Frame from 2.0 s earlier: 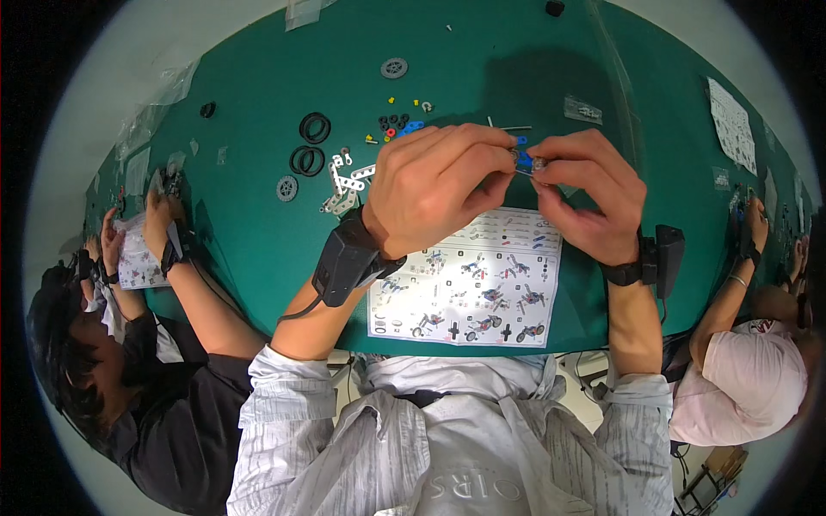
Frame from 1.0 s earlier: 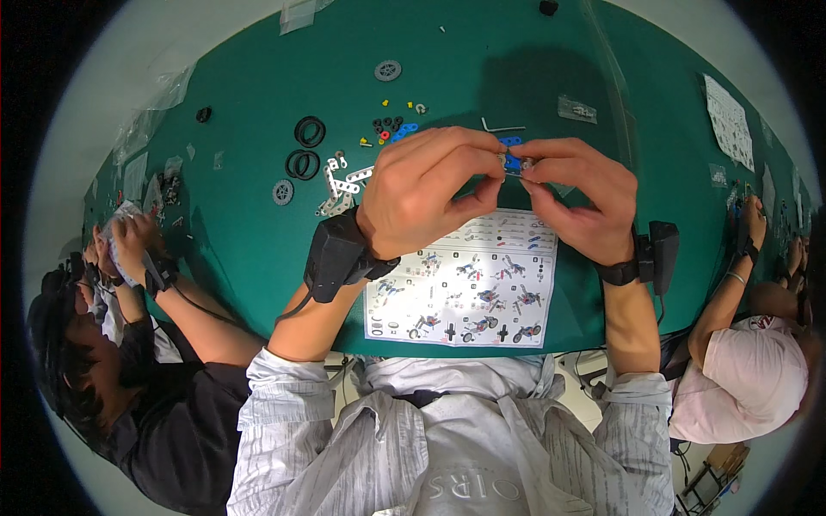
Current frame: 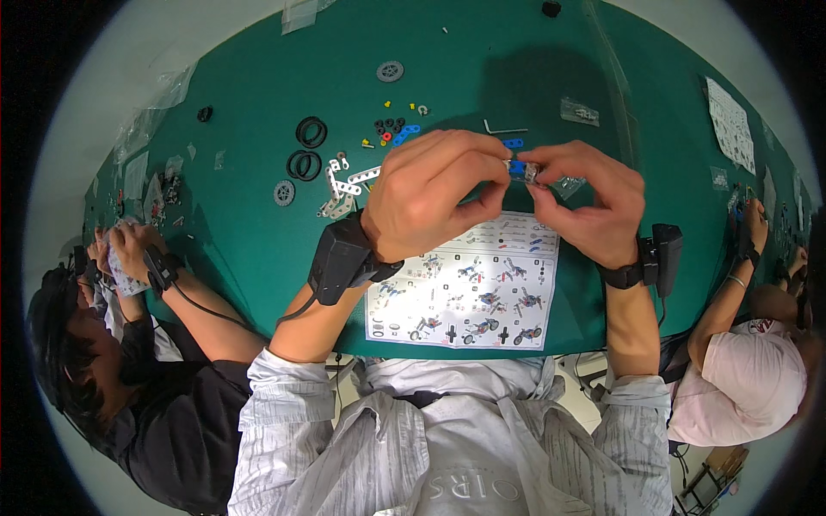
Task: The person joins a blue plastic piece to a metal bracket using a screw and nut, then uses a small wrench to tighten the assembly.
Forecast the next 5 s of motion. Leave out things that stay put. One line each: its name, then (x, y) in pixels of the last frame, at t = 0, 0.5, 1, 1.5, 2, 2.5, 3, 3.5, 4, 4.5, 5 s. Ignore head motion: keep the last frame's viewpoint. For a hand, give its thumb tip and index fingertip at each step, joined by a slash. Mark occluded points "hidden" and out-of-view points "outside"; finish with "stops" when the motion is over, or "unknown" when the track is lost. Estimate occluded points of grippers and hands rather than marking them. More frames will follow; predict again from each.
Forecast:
blue and silver metal bracket assembly: (518, 169) (527, 172) (526, 178) (528, 177) (529, 179) (533, 179) (531, 193) (527, 194) (526, 194) (527, 194) (518, 186)
left hand: (491, 186)/(501, 174) (502, 191)/(505, 176) (506, 191)/(505, 172) (507, 194)/(504, 179) (500, 193)/(499, 176) (503, 196)/(503, 180) (499, 203)/(513, 185) (497, 205)/(508, 192) (500, 209)/(506, 197) (498, 208)/(509, 193) (496, 206)/(492, 183)
right hand: (536, 187)/(542, 175) (543, 192)/(553, 178) (541, 199)/(552, 190) (541, 198)/(553, 188) (543, 198)/(554, 189) (545, 200)/(557, 190) (537, 209)/(544, 197) (534, 210)/(538, 199) (532, 210)/(536, 199) (532, 217)/(541, 202) (527, 211)/(540, 199)

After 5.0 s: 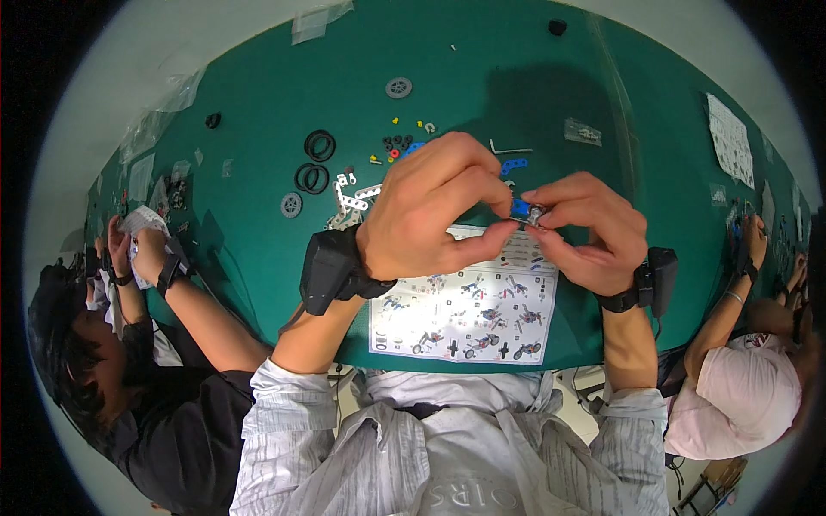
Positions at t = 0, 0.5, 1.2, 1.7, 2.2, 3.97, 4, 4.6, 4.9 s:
blue and silver metal bracket assembly: (521, 209) (527, 205) (528, 204) (530, 209) (557, 163) (522, 197) stops
left hand: (500, 227)/(496, 206) (502, 220)/(501, 197) (502, 214)/(503, 199) (506, 222)/(514, 186) (450, 138)/(454, 112) (447, 158)/(458, 147) (445, 159)/(457, 146) (454, 159)/(453, 147) (446, 160)/(445, 151)
right hand: (530, 232)/(542, 222) (537, 224)/(549, 219) (539, 223)/(551, 217) (542, 226)/(554, 218) (577, 183)/(586, 169) (541, 217)/(549, 207) stops

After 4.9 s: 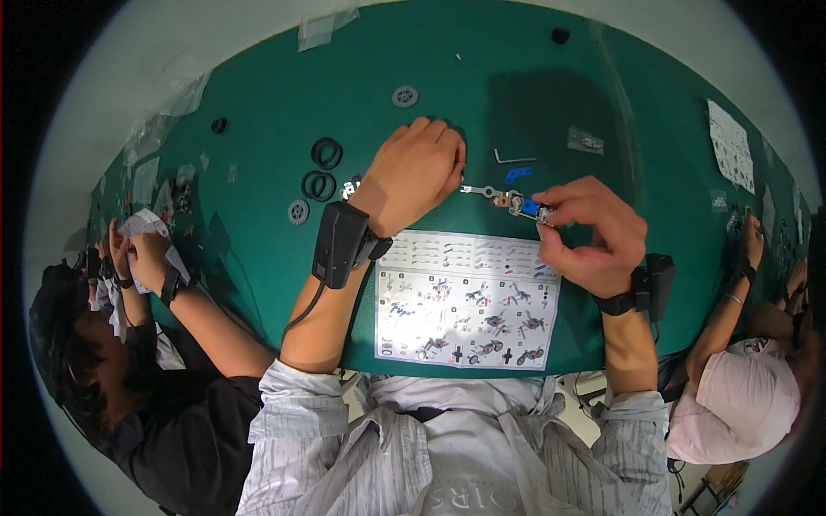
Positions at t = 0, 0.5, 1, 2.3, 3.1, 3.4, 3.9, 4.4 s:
blue and silver metal bracket assembly: (527, 208) (536, 207) (544, 207) (528, 232) (531, 239) (531, 243) (535, 247) (536, 235)
left hand: (452, 169)/(451, 159) (505, 217)/(507, 201) (508, 221)/(521, 204) (505, 237)/(507, 221) (509, 241)/(511, 222) (514, 248)/(515, 228) (519, 260)/(520, 241) (516, 242)/(519, 229)
right hand: (544, 226)/(554, 215) (546, 227)/(559, 218) (551, 225)/(567, 218) (533, 251)/(547, 246) (535, 261)/(552, 257) (538, 258)/(544, 246) (532, 287)/(548, 266) (535, 264)/(551, 254)

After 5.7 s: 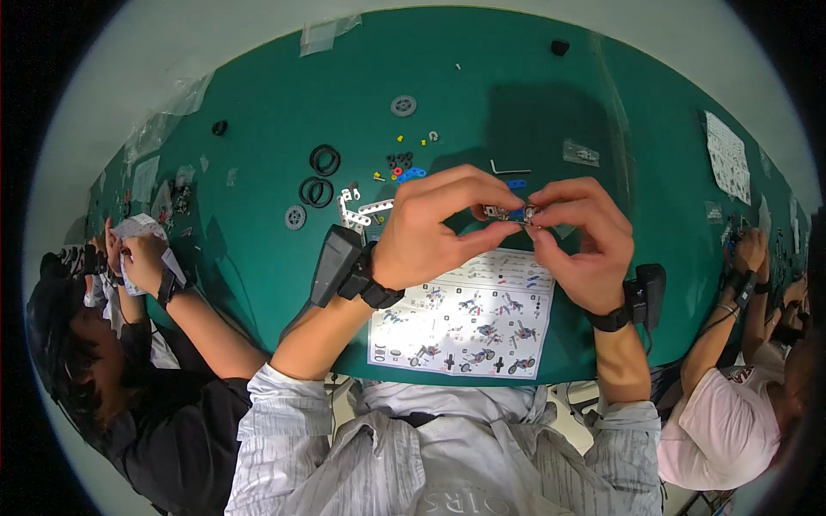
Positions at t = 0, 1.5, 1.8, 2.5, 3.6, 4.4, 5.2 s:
blue and silver metal bracket assembly: (515, 215) (487, 184) (494, 186) (495, 198) (508, 201) stops
left hand: (508, 232)/(515, 202) (485, 203)/(478, 165) (486, 203)/(474, 169) (494, 209)/(488, 186) (489, 212)/(490, 202) (488, 218)/(496, 200) (492, 217)/(485, 205)

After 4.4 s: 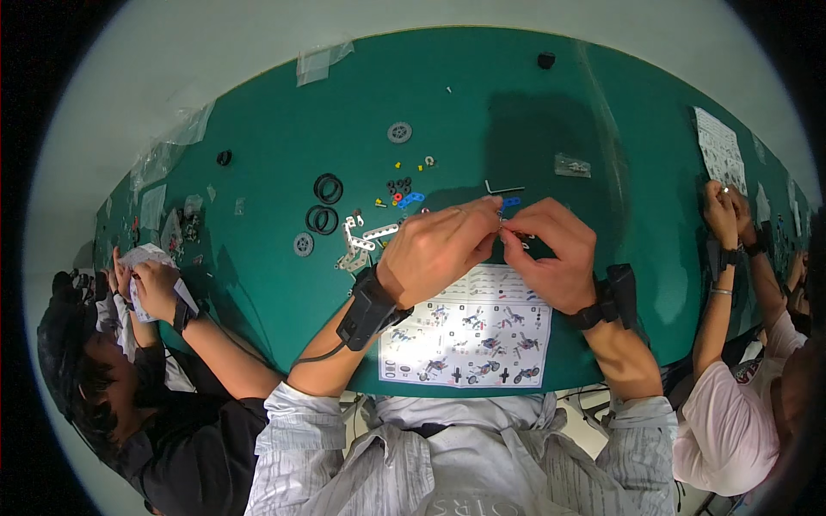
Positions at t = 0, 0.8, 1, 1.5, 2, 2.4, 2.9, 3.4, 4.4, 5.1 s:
blue and silver metal bracket assembly: (502, 222) (498, 219) (498, 218) (496, 214) (501, 213) (501, 214) (514, 193) (496, 219) (504, 242) (499, 244)
left hand: (485, 238)/(491, 221) (488, 237)/(480, 227) (489, 238)/(483, 223) (488, 236)/(484, 224) (493, 237)/(489, 226) (489, 240)/(490, 228) (453, 236)/(451, 232) (491, 239)/(488, 200) (494, 262)/(486, 236) (500, 265)/(499, 231)
right hand: (508, 235)/(511, 227) (510, 240)/(512, 228) (511, 243)/(511, 230) (508, 240)/(511, 229) (511, 242)/(514, 232) (513, 240)/(515, 228) (531, 218)/(535, 206) (511, 240)/(512, 228) (516, 256)/(527, 239) (519, 254)/(525, 248)

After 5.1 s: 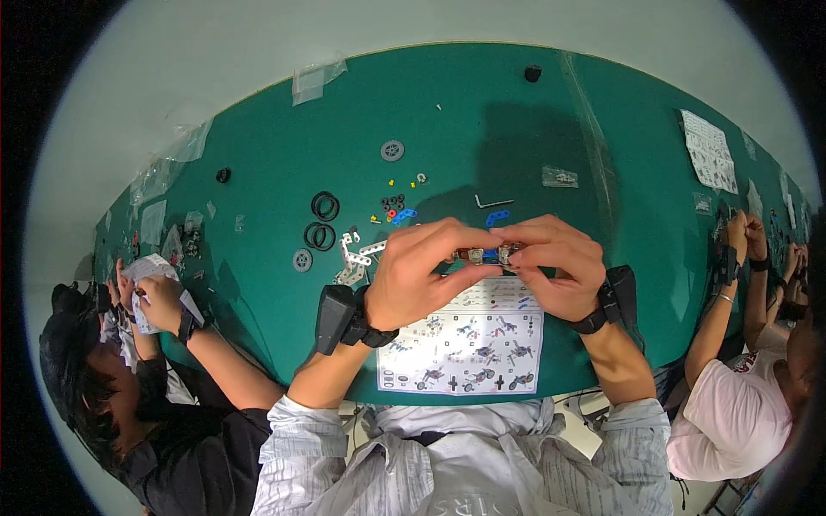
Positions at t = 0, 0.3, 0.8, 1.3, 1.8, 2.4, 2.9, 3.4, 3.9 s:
left hand: (491, 275)/(488, 244) (481, 272)/(483, 238) (487, 285)/(493, 242) (470, 282)/(481, 255) (473, 285)/(473, 264) (474, 284)/(469, 268) (476, 277)/(478, 252) (473, 284)/(479, 262) (477, 279)/(474, 261)

